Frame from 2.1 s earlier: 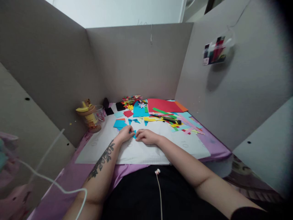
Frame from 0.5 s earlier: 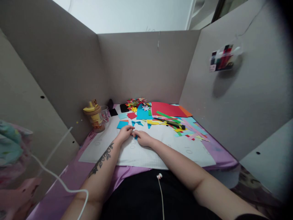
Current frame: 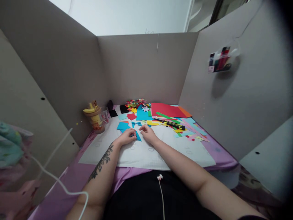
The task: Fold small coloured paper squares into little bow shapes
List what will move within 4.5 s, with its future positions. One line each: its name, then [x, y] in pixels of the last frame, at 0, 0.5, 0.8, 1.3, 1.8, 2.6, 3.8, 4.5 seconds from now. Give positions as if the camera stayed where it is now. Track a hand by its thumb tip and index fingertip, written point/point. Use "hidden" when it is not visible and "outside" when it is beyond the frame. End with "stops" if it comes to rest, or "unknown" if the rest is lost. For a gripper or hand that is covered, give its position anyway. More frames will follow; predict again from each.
small folded blue paper: [137, 136] [136, 129] [134, 131] [131, 129] [137, 132] stops
left hand: [136, 137]/[136, 138] [137, 133]/[134, 128] [137, 133]/[135, 128] [134, 130]/[132, 126] [136, 133]/[137, 133] stops
right hand: [142, 132]/[140, 130] [141, 132]/[141, 129] [140, 133]/[140, 131] [145, 129]/[146, 126] [143, 132]/[139, 131] [143, 134]/[139, 134] stops

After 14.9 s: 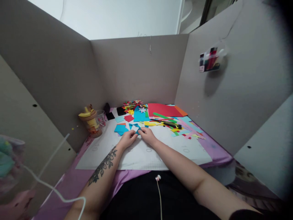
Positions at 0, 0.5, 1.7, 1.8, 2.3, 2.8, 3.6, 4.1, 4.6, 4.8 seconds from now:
left hand: [137, 135]/[135, 138] [136, 133]/[135, 135] [135, 133]/[135, 133] stops
right hand: [139, 131]/[144, 134] [138, 132]/[140, 134] stops

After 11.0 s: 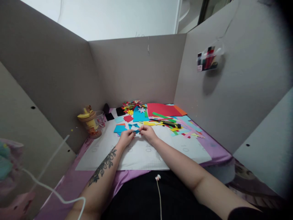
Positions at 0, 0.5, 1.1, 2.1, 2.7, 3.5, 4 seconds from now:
left hand: [134, 133]/[136, 136] [134, 133]/[136, 131] [134, 130]/[136, 129] [135, 133]/[137, 130] stops

